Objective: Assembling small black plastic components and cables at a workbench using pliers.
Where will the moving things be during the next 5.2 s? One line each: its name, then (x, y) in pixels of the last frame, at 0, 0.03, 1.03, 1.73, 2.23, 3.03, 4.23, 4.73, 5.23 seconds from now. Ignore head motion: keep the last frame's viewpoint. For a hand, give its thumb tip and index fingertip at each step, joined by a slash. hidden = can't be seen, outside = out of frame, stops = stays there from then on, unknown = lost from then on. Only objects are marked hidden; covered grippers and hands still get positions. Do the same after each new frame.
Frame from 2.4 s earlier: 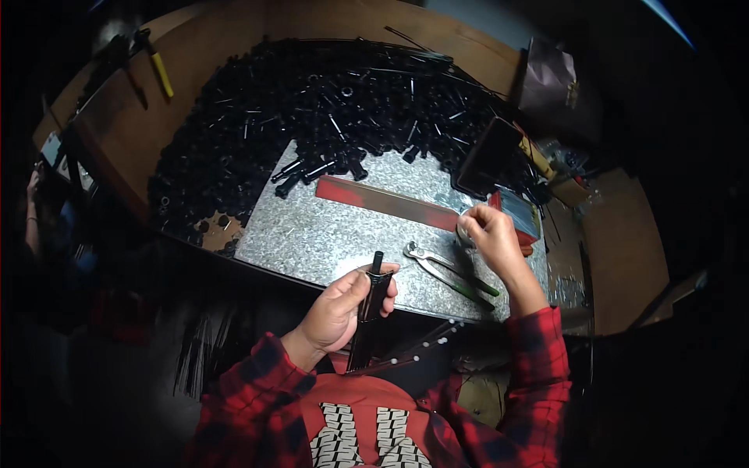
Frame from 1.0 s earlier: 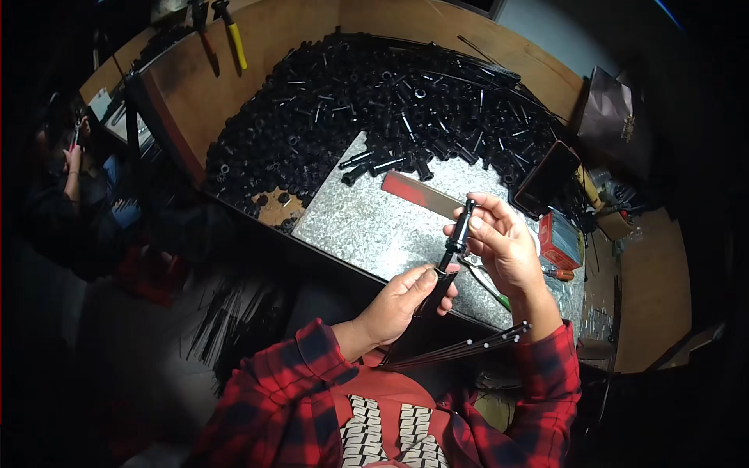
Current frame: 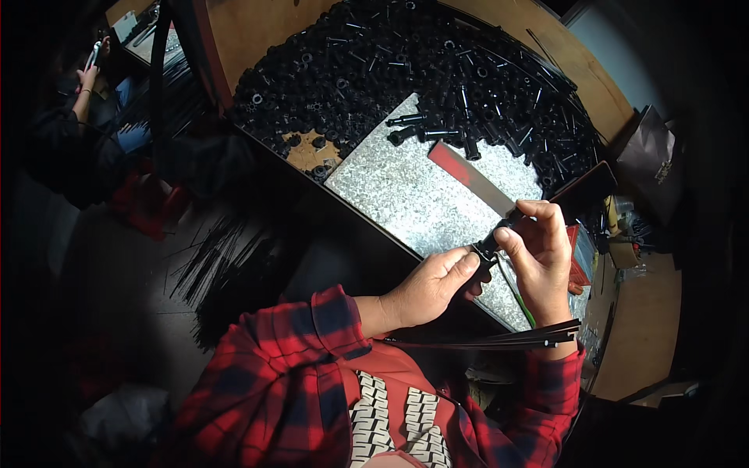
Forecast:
black umbrella rib frame: (451, 304) (451, 304) (448, 306) (423, 297) (423, 294) (426, 293) (429, 285) (426, 280) (415, 248)
black plastic runner sleeve: (499, 234) (498, 234) (495, 232) (464, 215) (454, 211) (456, 213) (451, 215) (444, 217) (441, 186)
left hand: (476, 255)/(483, 277) (476, 255)/(483, 277) (466, 253)/(486, 258) (445, 236)/(466, 239) (437, 234)/(457, 232) (440, 243)/(461, 229) (441, 244)/(462, 245) (441, 246)/(466, 245) (404, 203)/(428, 196)
right hand: (500, 232)/(516, 208) (500, 232)/(517, 209) (471, 273)/(481, 251) (448, 263)/(463, 256) (437, 263)/(434, 273) (446, 263)/(433, 276) (443, 266)/(434, 288) (435, 270)/(428, 283) (426, 233)/(429, 244)

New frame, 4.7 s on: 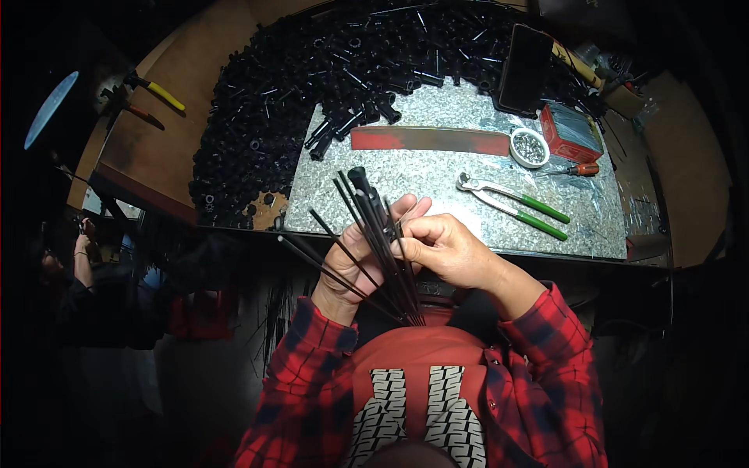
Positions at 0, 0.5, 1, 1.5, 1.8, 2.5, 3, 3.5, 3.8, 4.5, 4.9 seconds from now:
black umbrella rib frame: (386, 263) (356, 242) (303, 232) (299, 239) (298, 249) (279, 239) (282, 245) (285, 250) (292, 246) (299, 242) (314, 248)
green-handled pliers: (510, 205) (510, 205) (510, 205) (510, 205) (510, 205) (510, 205) (510, 205) (510, 205) (510, 205) (505, 200) (492, 191)
black plastic runner sleeve: (367, 199) (343, 177) (303, 188) (296, 197) (300, 211) (265, 214) (272, 224) (273, 232) (282, 230) (294, 234) (315, 243)
left hand: (375, 227)/(405, 209) (313, 216)/(341, 193) (320, 219)/(316, 213) (307, 227)/(304, 212) (311, 249)/(314, 218) (299, 228)/(276, 207) (305, 233)/(286, 221) (309, 240)/(292, 235) (315, 239)/(300, 232) (341, 241)/(328, 239) (358, 247)/(340, 246)
right hand: (392, 249)/(398, 262) (358, 223)/(374, 229) (328, 241)/(352, 237) (328, 245)/(349, 248) (324, 254)/(351, 258) (305, 242)/(321, 241) (310, 245)/(324, 243) (314, 251)/(329, 245) (323, 253)/(329, 241) (517, 220)/(531, 208) (501, 228)/(519, 224)

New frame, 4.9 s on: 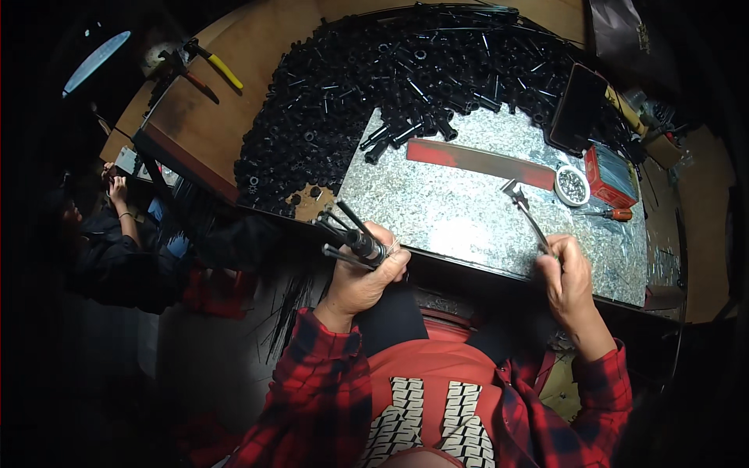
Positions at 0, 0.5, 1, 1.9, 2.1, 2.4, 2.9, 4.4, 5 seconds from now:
black umbrella rib frame: (360, 248) (369, 256) (380, 256) (396, 240) (397, 239) (395, 237) (393, 243) (375, 253) (329, 241)
green-handled pliers: (532, 222) (491, 239) (465, 285) (456, 295) (467, 276) (463, 293) (465, 282) (458, 289) (475, 276)
black plastic runner sleeve: (363, 243) (371, 252) (382, 251) (404, 232) (404, 232) (403, 226) (401, 238) (381, 252) (334, 239)
left hand: (403, 254)/(387, 251) (426, 299)/(390, 275) (425, 304)/(415, 252) (429, 289)/(425, 254) (433, 286)/(424, 249) (437, 277)/(421, 252) (440, 295)/(426, 236) (384, 290)/(393, 248) (342, 270)/(368, 247)
right hand: (536, 258)/(552, 257) (513, 236)/(530, 219) (493, 307)/(504, 292) (475, 326)/(480, 300) (495, 294)/(498, 275) (473, 342)/(480, 314) (487, 310)/(482, 283) (482, 314)/(497, 290) (487, 309)/(508, 305)

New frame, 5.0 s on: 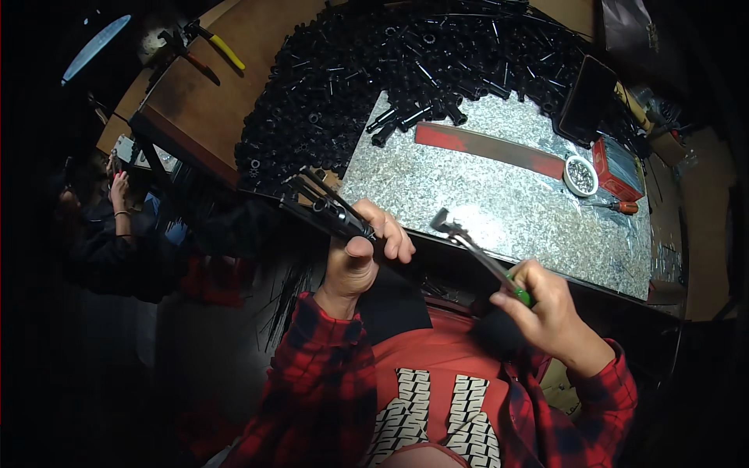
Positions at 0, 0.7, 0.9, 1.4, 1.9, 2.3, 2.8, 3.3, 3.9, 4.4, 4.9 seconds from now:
black umbrella rib frame: (339, 222) (363, 234) (386, 238) (403, 236) (405, 241) (415, 241) (417, 236) (419, 235) (411, 280) (412, 242) (415, 235)
green-handled pliers: (489, 263) (492, 261) (490, 264) (494, 258) (503, 258) (509, 256) (513, 256) (509, 260) (486, 326) (484, 303) (488, 292)
black plastic runner sleeve: (345, 221) (368, 229) (394, 239) (413, 235) (412, 242) (423, 242) (425, 234) (427, 232) (422, 283) (428, 242) (430, 229)
left hand: (354, 254)/(380, 230) (400, 275)/(394, 237) (424, 281)/(415, 246) (436, 276)/(421, 244) (458, 289)/(419, 257) (463, 291)/(422, 259) (465, 276)/(427, 256) (463, 287)/(425, 252) (441, 329)/(457, 274) (435, 312)/(452, 254) (444, 290)/(450, 251)
right hand: (500, 298)/(521, 294) (516, 284)/(534, 277) (510, 274)/(531, 266) (518, 268)/(542, 266) (532, 270)/(552, 257) (544, 254)/(557, 244) (546, 262)/(558, 265) (543, 263)/(557, 270) (517, 376)/(505, 362) (518, 325)/(515, 326) (520, 317)/(516, 319)

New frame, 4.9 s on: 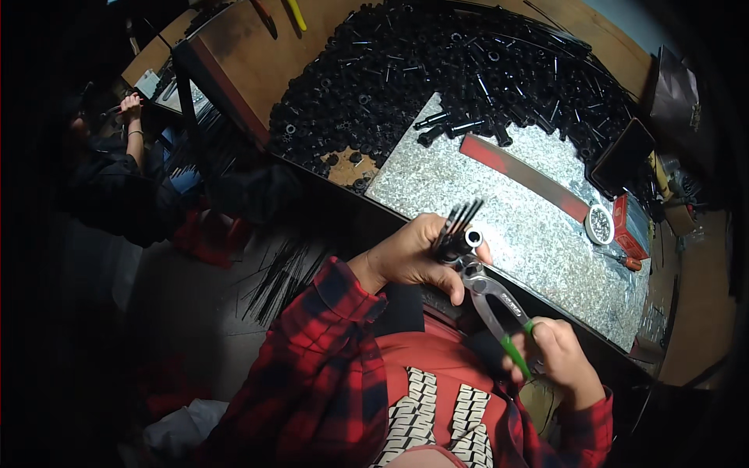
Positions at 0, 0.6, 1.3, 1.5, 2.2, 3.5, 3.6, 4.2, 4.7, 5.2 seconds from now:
black umbrella rib frame: (452, 242) (462, 251) (434, 233) (425, 230) (433, 244) (464, 259) (463, 259) (459, 257) (453, 256) (391, 226)
green-handled pliers: (499, 311) (505, 298) (503, 281) (574, 228) (581, 197) (548, 259) (548, 260) (547, 263) (537, 262) (474, 269)
black plastic runner sleeve: (468, 240) (476, 251) (444, 232) (433, 228) (442, 244) (481, 259) (480, 258) (475, 255) (467, 254) (396, 225)
left hand: (467, 301)/(482, 265) (476, 317)/(489, 265) (471, 284)/(473, 237) (471, 271)/(458, 228) (474, 287)/(459, 259) (491, 314)/(484, 233) (491, 315)/(484, 232) (489, 311)/(479, 227) (477, 309)/(476, 263) (426, 274)/(433, 217)
right hand: (524, 341)/(518, 342) (534, 333)/(520, 294) (514, 297)/(525, 294) (585, 253)/(589, 250) (597, 223)/(602, 215) (480, 275)/(480, 271) (481, 275)/(481, 271) (475, 275)/(476, 273) (466, 279)/(468, 275) (491, 303)/(493, 251)

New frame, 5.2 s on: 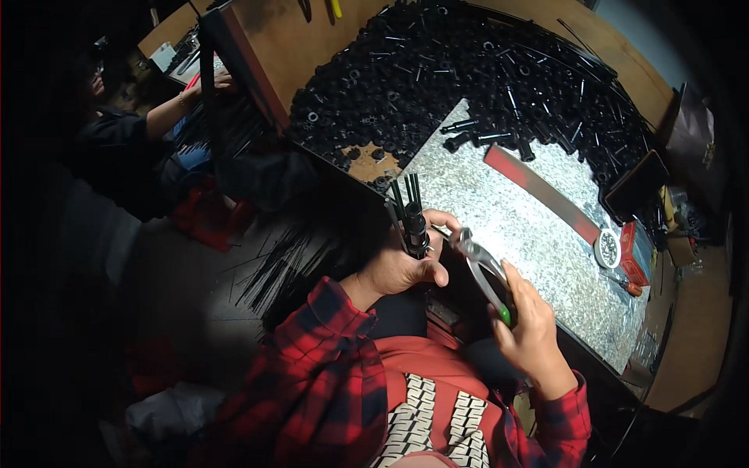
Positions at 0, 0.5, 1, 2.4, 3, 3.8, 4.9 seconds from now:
black umbrella rib frame: (410, 228) (430, 234) (445, 239) (423, 241) (423, 252) (416, 255) (415, 249)
green-handled pliers: (487, 278) (490, 287) (500, 290) (498, 295) (493, 306) (478, 321) (471, 314)
black plastic runner sleeve: (415, 228) (436, 231) (450, 241) (427, 240) (433, 257) (424, 257) (422, 251)
left hand: (445, 281)/(451, 222) (467, 292)/(471, 249) (477, 302)/(482, 258) (454, 295)/(467, 254) (466, 293)/(469, 267) (464, 313)/(467, 255) (449, 307)/(471, 249)
right hand: (499, 313)/(508, 263) (520, 314)/(514, 271) (526, 311)/(525, 270) (531, 317)/(523, 271) (525, 329)/(518, 286) (485, 361)/(471, 316) (483, 355)/(474, 306)

